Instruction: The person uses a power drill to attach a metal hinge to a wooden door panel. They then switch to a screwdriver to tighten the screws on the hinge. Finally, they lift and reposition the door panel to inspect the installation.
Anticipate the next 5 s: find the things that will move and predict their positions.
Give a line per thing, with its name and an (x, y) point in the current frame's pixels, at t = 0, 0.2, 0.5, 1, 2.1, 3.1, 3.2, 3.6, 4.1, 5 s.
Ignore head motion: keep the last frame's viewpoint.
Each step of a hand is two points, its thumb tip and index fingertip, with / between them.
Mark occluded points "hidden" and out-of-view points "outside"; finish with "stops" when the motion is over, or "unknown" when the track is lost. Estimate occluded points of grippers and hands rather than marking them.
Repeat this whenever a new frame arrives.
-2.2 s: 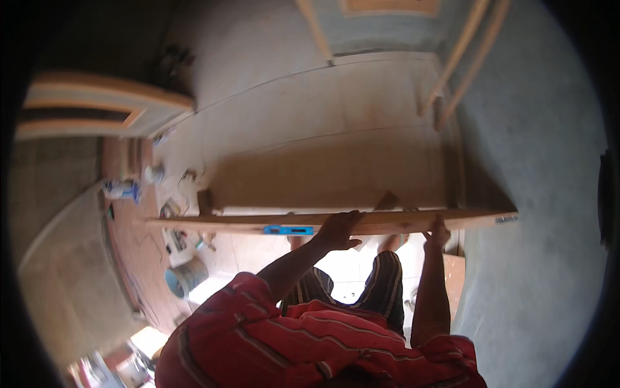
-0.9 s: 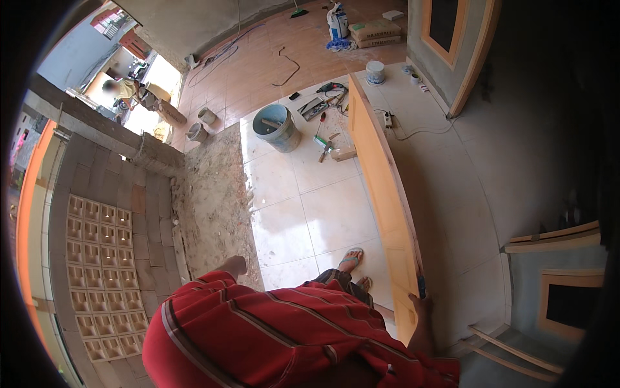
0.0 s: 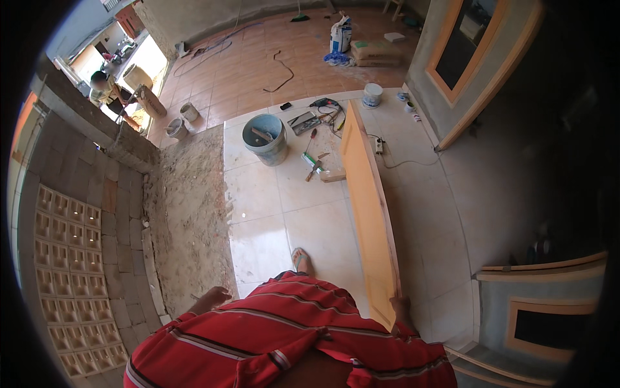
wooden door panel: (370, 209) (359, 199) (357, 189) (352, 174) (357, 190) (383, 192) (380, 193) (386, 193) (379, 182) (362, 176)
left hand: (231, 296)/(227, 291) (223, 260)/(220, 255) (232, 235)/(230, 229) unknown
right hand: (391, 298)/(403, 294) (383, 272)/(391, 267) (379, 247)/(388, 246) (366, 203)/(375, 201) (348, 166)/(356, 170) (351, 162)/(360, 165) (350, 162)/(360, 165) (356, 143)/(362, 154) (360, 129)/(346, 141) (354, 127)/(351, 136)

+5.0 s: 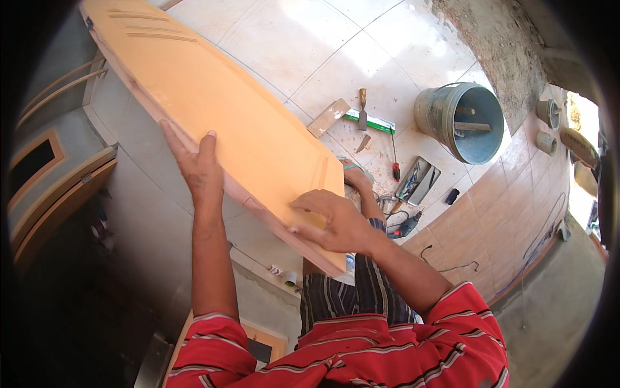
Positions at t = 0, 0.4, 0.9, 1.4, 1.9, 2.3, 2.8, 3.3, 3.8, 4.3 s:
wooden door panel: (213, 112) (244, 127) (240, 128) (222, 145) (217, 154) (222, 135) (239, 118) (241, 129) (244, 127) (192, 101)
wooden-handled chisel: (362, 109) (362, 105) (369, 104) (322, 141) (307, 145) (309, 138) stops
left hand: (209, 131)/(167, 123) (192, 139)/(186, 123) (197, 146)/(194, 129) (194, 167)/(193, 147) (186, 184)/(183, 166) (193, 158)/(197, 143) (212, 125)/(214, 123) (193, 137)/(185, 122) (199, 130)/(190, 114) (209, 187)/(174, 174)
right hand: (304, 213)/(302, 191) (361, 104)/(367, 102) (364, 102)/(368, 101) (330, 152)/(322, 141) (313, 154)/(306, 144) (309, 149)/(314, 141) (310, 146)/(314, 139) (304, 143)/(310, 136) (343, 152)/(348, 151) (394, 249)/(397, 250)

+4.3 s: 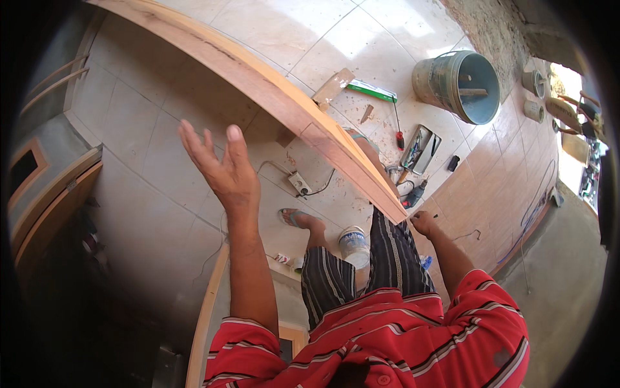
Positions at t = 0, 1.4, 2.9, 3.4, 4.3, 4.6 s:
left hand: (239, 130)/(189, 124) (308, 248)/(294, 225) (263, 279)/(258, 260) (241, 283)/(233, 267) (325, 322)/(321, 315) (323, 327)/(316, 325)
right hand: (410, 218)/(412, 219) (400, 241)/(398, 237) (355, 292)/(353, 293) (365, 285)/(366, 280) (394, 287)/(393, 285) (397, 266)/(392, 269)

